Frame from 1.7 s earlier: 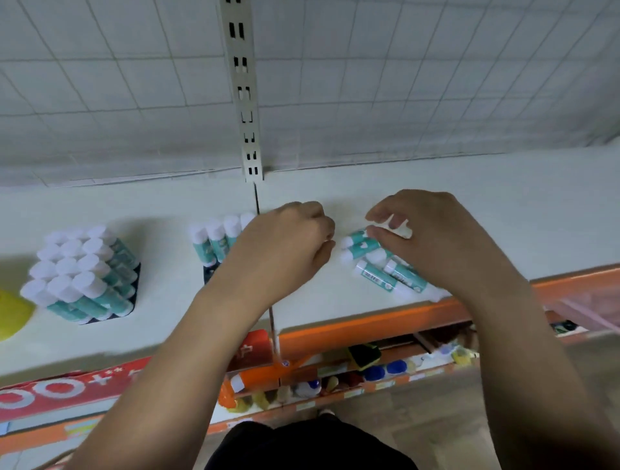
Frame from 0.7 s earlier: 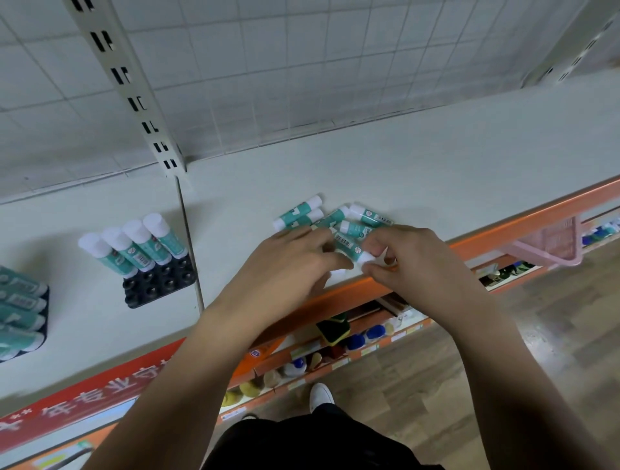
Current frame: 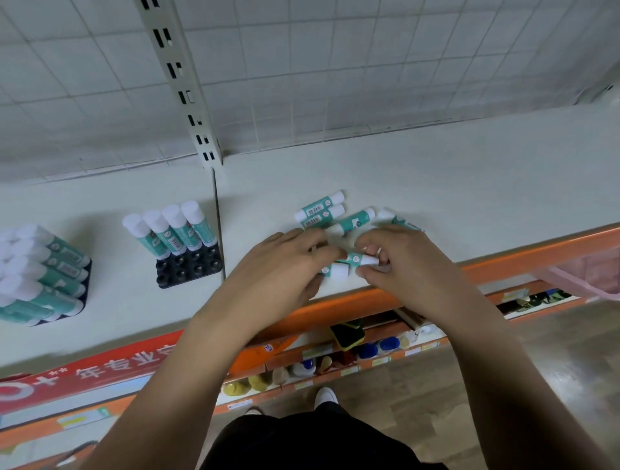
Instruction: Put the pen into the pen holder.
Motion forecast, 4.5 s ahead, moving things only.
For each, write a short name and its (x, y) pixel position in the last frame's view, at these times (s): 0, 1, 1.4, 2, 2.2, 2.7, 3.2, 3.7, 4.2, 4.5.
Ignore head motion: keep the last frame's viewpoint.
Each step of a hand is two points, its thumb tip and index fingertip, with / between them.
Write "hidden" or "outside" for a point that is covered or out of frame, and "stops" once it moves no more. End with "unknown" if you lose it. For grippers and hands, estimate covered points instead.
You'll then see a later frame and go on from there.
teal and white glue stick: (321, 205) (321, 205) (308, 179) (306, 202) (264, 223) (40, 296) outside (53, 296) (80, 265) (107, 261)
teal and white glue stick: (323, 218) (307, 208) (310, 204) (285, 226) (254, 237) (158, 264) (148, 259) (160, 265) (166, 268) (182, 265)
teal and white glue stick: (356, 259) (334, 262) stops
teal and white glue stick: (331, 270) (316, 272) stops
left hand: (320, 275)/(343, 251) (290, 217)/(294, 203) (291, 210)/(302, 189) (273, 223)/(275, 211) (248, 237)/(248, 222) (125, 272)/(126, 258) (111, 274)/(111, 255) (148, 276)/(134, 265) (143, 278)/(142, 268) (159, 273)/(168, 257)
right hand: (357, 267)/(354, 247) (332, 186)/(320, 184) (326, 181)/(306, 173) (314, 203)/(302, 188) (279, 212)/(275, 183) (165, 246)/(150, 226) (153, 255)/(147, 236) (171, 256)/(165, 236) (181, 235)/(176, 219) (195, 233)/(189, 217)

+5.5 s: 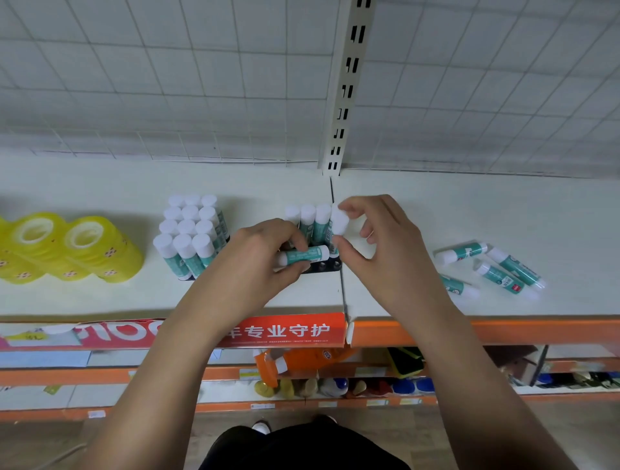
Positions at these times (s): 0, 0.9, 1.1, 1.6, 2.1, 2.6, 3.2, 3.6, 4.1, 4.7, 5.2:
teal and white glue stick: (303, 256) (319, 253) (318, 256) (317, 236) (323, 240) (321, 240) (321, 240) (323, 235) stops
teal and white glue stick: (456, 286) (456, 286) (456, 286) (456, 286) (456, 286) (456, 286) (456, 286) (456, 286) (456, 286) (456, 286) (425, 272)
teal and white glue stick: (435, 291) (435, 291) (435, 291) (435, 291) (435, 291) (435, 291) (435, 291) (435, 291) (435, 291) (450, 294) (409, 283)
left hand: (305, 263)/(304, 250) (317, 253)/(312, 231) (316, 255)/(324, 232) (316, 231)/(326, 216) (320, 232)/(323, 223) (319, 224)/(324, 217) (321, 226)/(327, 212) (325, 219)/(328, 214) (424, 273)/(426, 267) (435, 300)/(445, 285) (395, 289)/(405, 273)
right hand: (339, 238)/(340, 211) (317, 268)/(318, 253) (322, 261)/(322, 242) (346, 224)/(340, 212) (343, 228)/(340, 221) (344, 228)/(342, 227) (343, 218)/(336, 215) (341, 220)/(337, 207) (465, 269)/(454, 261) (480, 299)/(480, 279) (439, 287)/(434, 273)

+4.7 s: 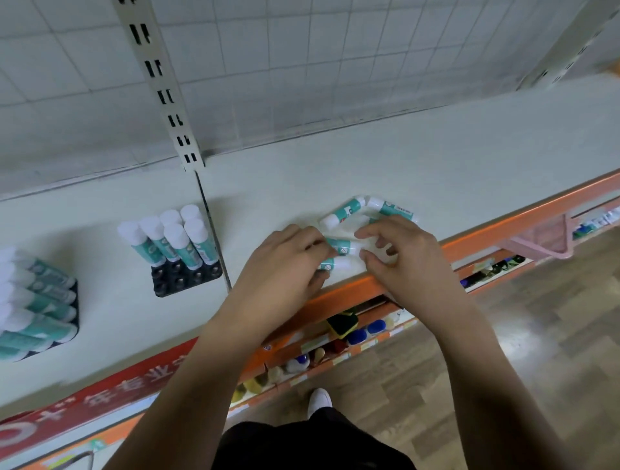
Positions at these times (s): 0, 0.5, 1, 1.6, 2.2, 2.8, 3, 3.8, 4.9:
teal and white glue stick: (340, 247) (304, 250) (204, 287) (184, 294) (167, 279) (132, 264) (151, 266) (141, 261) (153, 262)
teal and white glue stick: (331, 264) (275, 274) (132, 339) (85, 372) stops
left hand: (325, 271)/(330, 253) (278, 278)/(285, 257) (170, 321)/(176, 298) (166, 302)/(166, 279) (146, 283)/(130, 265) (108, 258)/(101, 235) (124, 266)/(122, 251) (147, 258)/(135, 235) (147, 243)/(146, 242)
right hand: (365, 255)/(359, 237) (324, 258)/(316, 246) (235, 285)/(223, 272) (217, 290)/(200, 276) (209, 286)/(204, 270) (179, 266)/(175, 241) (201, 269)/(193, 253) (189, 240)/(175, 229) (180, 240)/(174, 228)

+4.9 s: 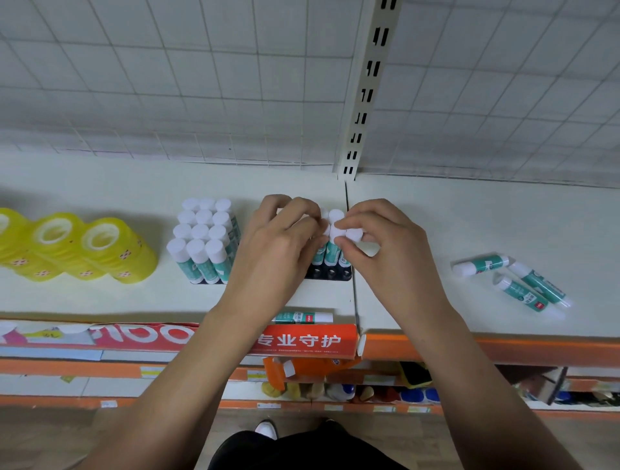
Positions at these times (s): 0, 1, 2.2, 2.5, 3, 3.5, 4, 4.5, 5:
teal and white glue stick: (301, 317) (311, 310) (301, 245) (304, 244) (304, 245) (305, 240) stops
teal and white glue stick: (527, 297) (527, 297) (527, 297) (527, 297) (527, 297) (527, 297) (527, 297) (537, 303) (547, 309)
left hand: (318, 231)/(317, 229) (314, 292)/(319, 287) (305, 243)/(306, 226) (302, 241)/(303, 232) (302, 232)/(298, 238) (317, 239)/(320, 214) (322, 233)/(326, 216) (452, 269)/(458, 262) (518, 305)/(530, 296)
right hand: (342, 237)/(340, 226) (329, 296)/(329, 279) (338, 239)/(332, 221) (336, 237)/(332, 225) (327, 239)/(329, 227) (344, 239)/(344, 216) (359, 238)/(353, 214) (469, 279)/(466, 264) (570, 300)/(565, 284)

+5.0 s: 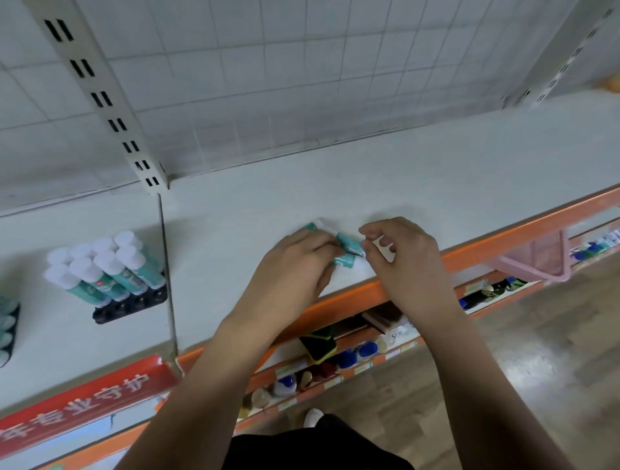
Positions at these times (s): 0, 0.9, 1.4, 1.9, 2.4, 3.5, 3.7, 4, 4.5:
teal and white glue stick: (351, 244) (314, 223) (138, 292) (117, 309) (101, 298) (76, 307) stops
teal and white glue stick: (345, 261) (257, 280) (93, 353) (76, 366) (76, 366) (76, 366) (76, 366) (76, 366) (123, 345)
left hand: (328, 265)/(340, 252) (247, 286)/(259, 268) (98, 350)/(110, 328) (66, 325)/(63, 312) (51, 311)/(41, 291) (53, 293)/(56, 297) (55, 298)/(55, 295) (36, 302)/(32, 276) (137, 334)/(142, 332)
right hand: (367, 244)/(361, 231) (324, 236)/(323, 226) (153, 302)/(141, 286) (133, 315)/(129, 293) (126, 303)/(121, 280) (127, 265)/(101, 253) (125, 265)/(102, 254) (114, 268)/(95, 252) (156, 294)/(146, 285)

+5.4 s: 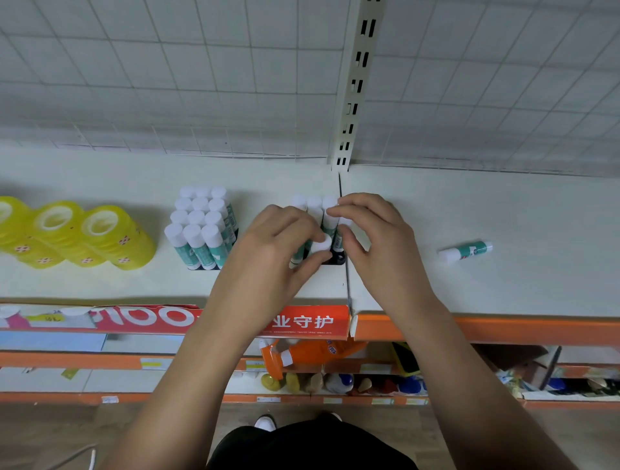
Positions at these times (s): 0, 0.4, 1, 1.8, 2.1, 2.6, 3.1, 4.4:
teal and white glue stick: (465, 251) (465, 251) (465, 251) (465, 251) (465, 251) (465, 246) (428, 246) (339, 239)
left hand: (324, 251)/(318, 239) (316, 239)/(305, 237) (313, 233)/(309, 237) (429, 244)/(427, 241) (458, 257)/(457, 247) (449, 248)/(453, 246) (408, 259)/(411, 247) (318, 242)/(328, 222)
right hand: (347, 227)/(334, 210) (346, 226)/(334, 211) (343, 223)/(334, 213) (453, 241)/(444, 226) (505, 261)/(498, 246) (492, 243)/(487, 234) (442, 241)/(445, 225) (353, 248)/(356, 228)

